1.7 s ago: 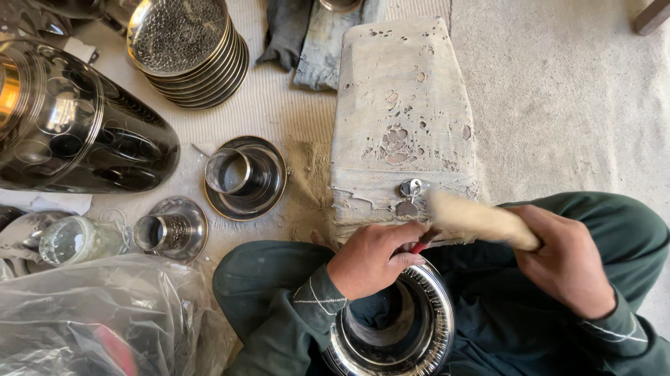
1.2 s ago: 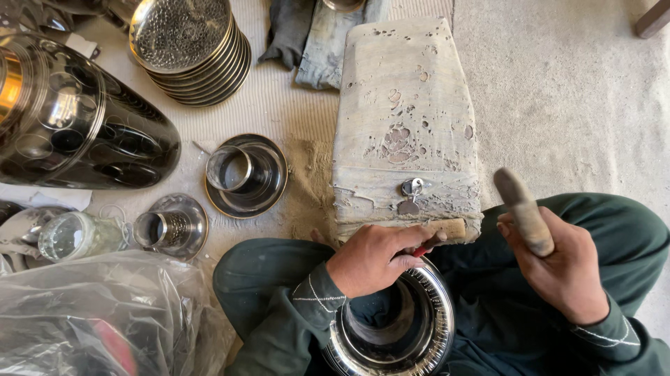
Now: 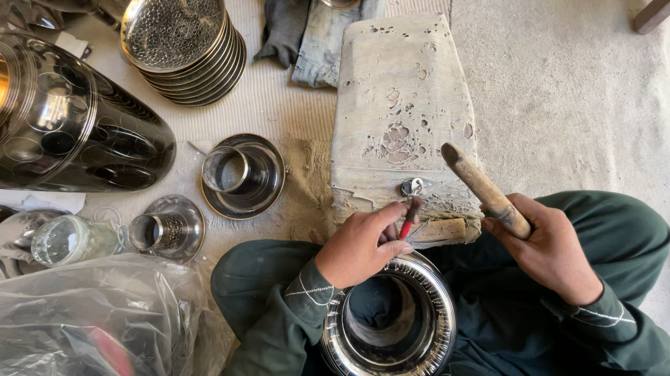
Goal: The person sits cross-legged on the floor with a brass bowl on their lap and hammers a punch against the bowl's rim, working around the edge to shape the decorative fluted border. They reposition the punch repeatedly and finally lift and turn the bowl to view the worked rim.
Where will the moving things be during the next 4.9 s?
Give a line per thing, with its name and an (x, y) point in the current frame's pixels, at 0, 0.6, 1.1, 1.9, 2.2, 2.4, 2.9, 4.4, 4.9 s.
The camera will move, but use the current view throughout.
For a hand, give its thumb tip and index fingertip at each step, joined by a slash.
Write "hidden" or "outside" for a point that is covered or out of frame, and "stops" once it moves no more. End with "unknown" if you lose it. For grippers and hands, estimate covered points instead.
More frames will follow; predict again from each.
wooden mallet stick: (487, 192) (461, 204) (473, 190) (457, 228) (507, 218) (466, 236) (468, 186) (433, 217) (427, 231)
metal punch with red grip: (408, 225) (411, 223) (407, 228) (404, 252) (415, 251) (401, 248) (395, 223) (390, 243) (384, 234)
left hand: (409, 248)/(410, 217) (412, 246)/(414, 211) (409, 248)/(411, 207) (412, 258)/(413, 239) (411, 264)/(420, 244) (405, 256)/(407, 232) (399, 245)/(396, 206) (397, 254)/(393, 232) (399, 259)/(397, 242)
right hand: (484, 225)/(487, 212) (486, 229)/(482, 213) (487, 213)/(493, 211) (501, 237)/(485, 215) (494, 226)/(494, 208) (493, 234)/(488, 218) (475, 216)/(477, 210) (486, 231)/(466, 206) (478, 238)/(462, 213)

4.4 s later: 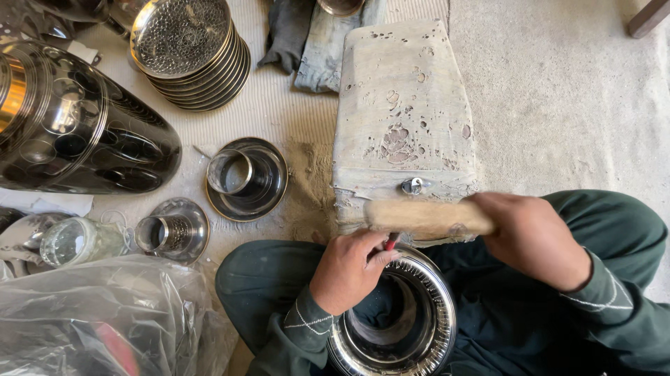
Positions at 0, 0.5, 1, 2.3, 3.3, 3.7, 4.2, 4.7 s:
wooden mallet stick: (433, 217) (427, 231) (448, 182) (428, 195) (443, 203) (435, 225) (430, 181) (428, 173)
metal punch with red grip: (390, 242) (385, 233) (380, 223) (372, 239) (377, 248) (375, 255) (365, 229) (363, 229)
left hand: (398, 252)/(394, 231) (400, 257)/(397, 241) (387, 245)/(391, 209) (384, 250)/(375, 231) (383, 259)/(380, 238) (386, 263)/(380, 248) (375, 249)/(376, 218) (373, 245)/(367, 229)
right hand: (485, 230)/(466, 206) (478, 237)/(462, 212) (460, 211)/(461, 200) (465, 210)/(453, 195) (472, 222)/(458, 204) (470, 229)/(453, 207) (454, 210)/(456, 200) (450, 203)/(456, 201)

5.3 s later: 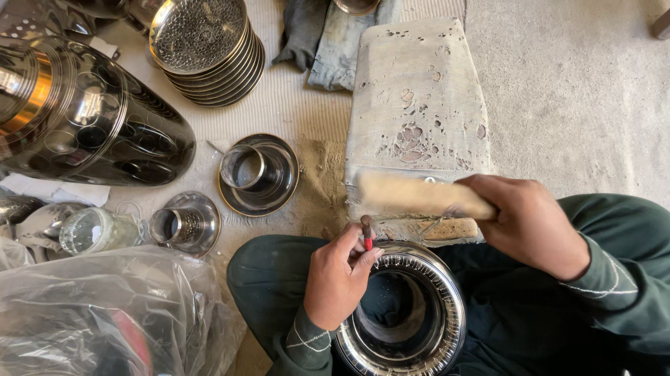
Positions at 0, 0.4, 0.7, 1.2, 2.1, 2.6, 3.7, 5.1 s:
wooden mallet stick: (429, 197) (417, 221) (440, 206) (421, 209) (406, 197) (388, 184) (398, 208) (489, 254)
metal punch with red grip: (367, 239) (370, 250) (372, 250) (347, 240) (355, 231) (350, 238) (358, 251) (327, 232)
left hand: (381, 249)/(368, 240) (383, 255)/(371, 250) (382, 257)/(372, 248) (365, 248)/(352, 232) (369, 245)/(359, 233) (367, 249)/(356, 240) (370, 260)/(359, 255) (336, 244)/(335, 231)
right hand: (474, 208)/(457, 190) (471, 222)/(455, 203) (466, 220)/(455, 198) (467, 219)/(446, 197) (452, 206)/(435, 195) (443, 185)/(423, 176) (452, 216)/(428, 192) (469, 296)/(460, 276)

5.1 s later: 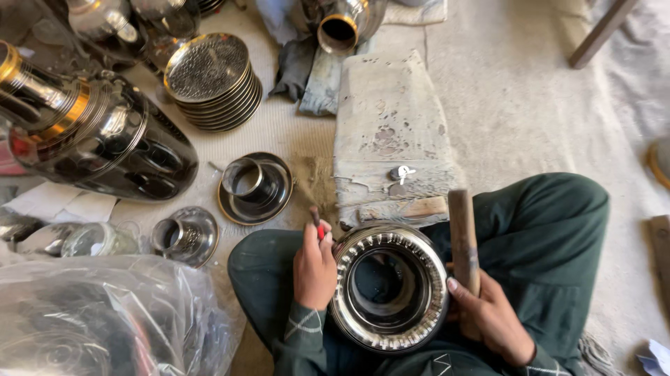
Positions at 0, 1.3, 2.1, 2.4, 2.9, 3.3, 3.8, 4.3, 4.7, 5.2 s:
wooden mallet stick: (464, 242) (512, 210) (504, 172) (489, 193) (498, 179) (502, 177) (494, 192) (481, 210) (500, 201) (497, 209)
metal punch with red grip: (319, 228) (423, 194) (433, 197) (432, 200) (428, 202) (427, 202) (429, 209) (433, 216) (435, 214) (411, 199)
shiny metal bowl with fluted rim: (388, 288) (418, 286) stops
left hand: (327, 238)/(326, 227) (426, 215)/(426, 188) (435, 215)/(435, 186) (432, 219)/(432, 192) (432, 218)/(429, 192) (431, 219)/(428, 193) (432, 224)/(432, 197) (437, 227)/(441, 200) (435, 228)/(438, 202) (420, 217)/(417, 194)
right hand: (451, 281)/(442, 267) (507, 257)/(507, 242) (522, 213)/(523, 186) (517, 228)/(507, 196) (523, 214)/(519, 183) (528, 208)/(527, 181) (521, 225)/(518, 195) (525, 240)/(506, 203) (518, 233)/(516, 201) (498, 251)/(517, 216)

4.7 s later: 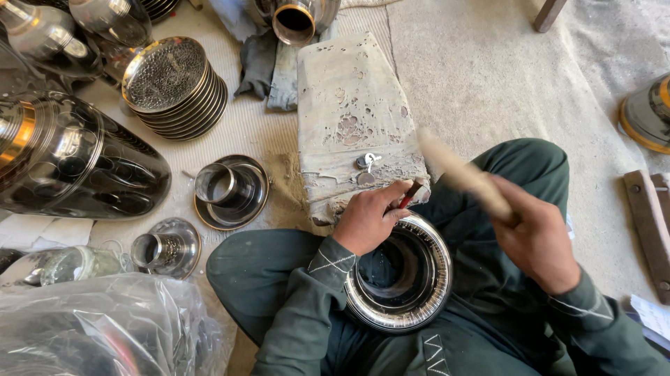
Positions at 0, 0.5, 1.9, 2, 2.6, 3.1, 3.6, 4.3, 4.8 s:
wooden mallet stick: (468, 178) (469, 185) (448, 169) (443, 175) (451, 166) (456, 171) (449, 189) (436, 165) (429, 153)
metal punch with red grip: (407, 197) (383, 186) (386, 188) (384, 189) (386, 192) (391, 200) (368, 192) (375, 187) (368, 191)
left hand: (410, 212)/(409, 185) (394, 202)/(388, 179) (393, 203)/(386, 184) (393, 204)/(384, 185) (392, 207)/(384, 187) (397, 211)/(390, 189) (382, 207)/(373, 186) (384, 204)/(375, 185) (379, 205)/(369, 185)
right hand: (489, 207)/(483, 175) (474, 226)/(490, 190) (475, 200)/(480, 172) (474, 194)/(482, 168) (477, 199)/(489, 173) (481, 208)/(495, 183) (475, 227)/(486, 199) (464, 194)/(469, 170) (458, 184)/(465, 159)

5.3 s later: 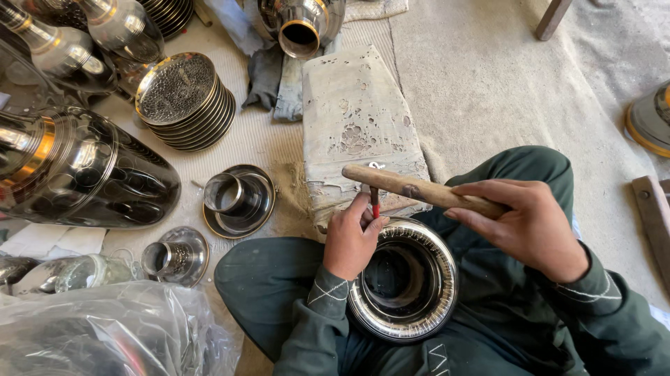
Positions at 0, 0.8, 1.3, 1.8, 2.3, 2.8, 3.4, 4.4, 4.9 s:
wooden mallet stick: (423, 191) (434, 190) (430, 192) (423, 181) (407, 174) (406, 185) (414, 201) (413, 186) (391, 176)
metal punch with red grip: (375, 207) (380, 214) (365, 201) (363, 202) (358, 207) (360, 212) (365, 217) (356, 209) (348, 214)
left hand: (386, 217)/(375, 205) (388, 224)/(380, 205) (376, 216)/(370, 196) (374, 216)/(369, 193) (373, 218)/(360, 210) (375, 221)/(361, 215) (378, 226)/(366, 219) (368, 222)/(362, 206) (366, 223)/(352, 217)
right hand: (452, 219)/(454, 192) (461, 228)/(476, 203) (458, 224)/(466, 198) (450, 208)/(449, 183) (438, 201)/(445, 175) (439, 219)/(444, 195) (447, 233)/(461, 209) (442, 213)/(442, 187) (425, 203)/(428, 175)

